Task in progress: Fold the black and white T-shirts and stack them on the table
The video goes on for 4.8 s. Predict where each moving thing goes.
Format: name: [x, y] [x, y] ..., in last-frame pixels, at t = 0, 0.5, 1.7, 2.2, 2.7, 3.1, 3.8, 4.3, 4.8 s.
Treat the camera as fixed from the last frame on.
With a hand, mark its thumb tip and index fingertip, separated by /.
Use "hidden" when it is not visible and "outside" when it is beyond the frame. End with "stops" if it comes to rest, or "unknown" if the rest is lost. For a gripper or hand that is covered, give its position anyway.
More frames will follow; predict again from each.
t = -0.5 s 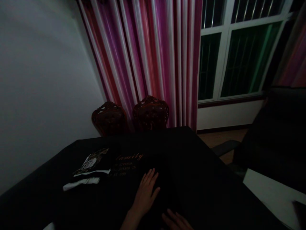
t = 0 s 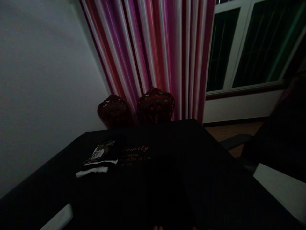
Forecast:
black WE11DONE T-shirt: [165, 190] [167, 200] [189, 170] [189, 170] [234, 201] [267, 228] [267, 228] hidden hidden
black T-shirt with gold and white graphic: [101, 152] [101, 152] [101, 151] [102, 150] [155, 181] [160, 194] [164, 196] [181, 206] [171, 160]

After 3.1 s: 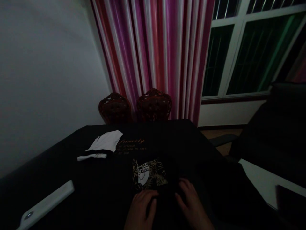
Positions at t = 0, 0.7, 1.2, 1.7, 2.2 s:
black T-shirt with gold and white graphic: [152, 174] [156, 182] [156, 201] [161, 149] [148, 149]
left hand: [153, 199]/[158, 195] [152, 183]/[150, 178] [43, 126]/[60, 121] [83, 103]/[79, 99] [120, 138]/[120, 138]
right hand: [177, 195]/[174, 185] [169, 176]/[167, 178] [242, 97]/[232, 97] unknown

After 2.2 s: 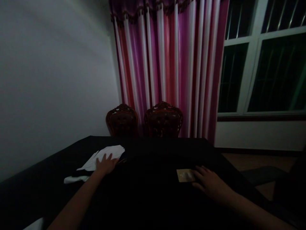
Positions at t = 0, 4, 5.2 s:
black T-shirt with gold and white graphic: [155, 182] [146, 222] [158, 215]
right hand: [193, 176]/[191, 167] [123, 184]/[123, 182] [161, 150]/[159, 149]

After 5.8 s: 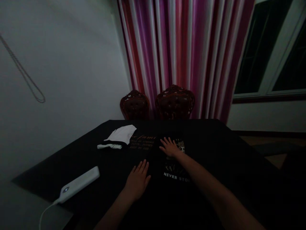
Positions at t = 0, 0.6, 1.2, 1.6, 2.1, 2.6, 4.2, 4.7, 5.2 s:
black T-shirt with gold and white graphic: [170, 174] [167, 196] [177, 216] outside [183, 195] [293, 171] hidden hidden hidden
white T-shirt with round blue logo: [121, 134] [121, 134] [121, 134] [121, 134] [121, 134] [121, 134] [121, 135] [125, 133] [169, 199]
left hand: [148, 178]/[148, 166] [122, 220]/[123, 223] unknown
right hand: [160, 149]/[161, 141] [172, 183]/[172, 165] unknown

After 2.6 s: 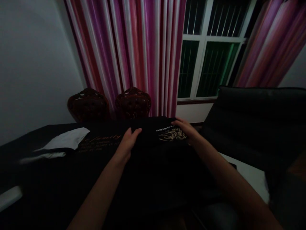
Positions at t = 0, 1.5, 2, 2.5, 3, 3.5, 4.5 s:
black T-shirt with gold and white graphic: [160, 134] hidden hidden hidden [184, 170] [184, 170] hidden
white T-shirt with round blue logo: [66, 140] [64, 139] [69, 136] [113, 184] [107, 193] [113, 191] [123, 121]
left hand: [141, 127]/[140, 127] [77, 147]/[73, 145] [81, 133]/[81, 134] [96, 203]/[96, 207] [139, 173]/[137, 169] [114, 156]/[118, 156] [50, 81]/[60, 79]

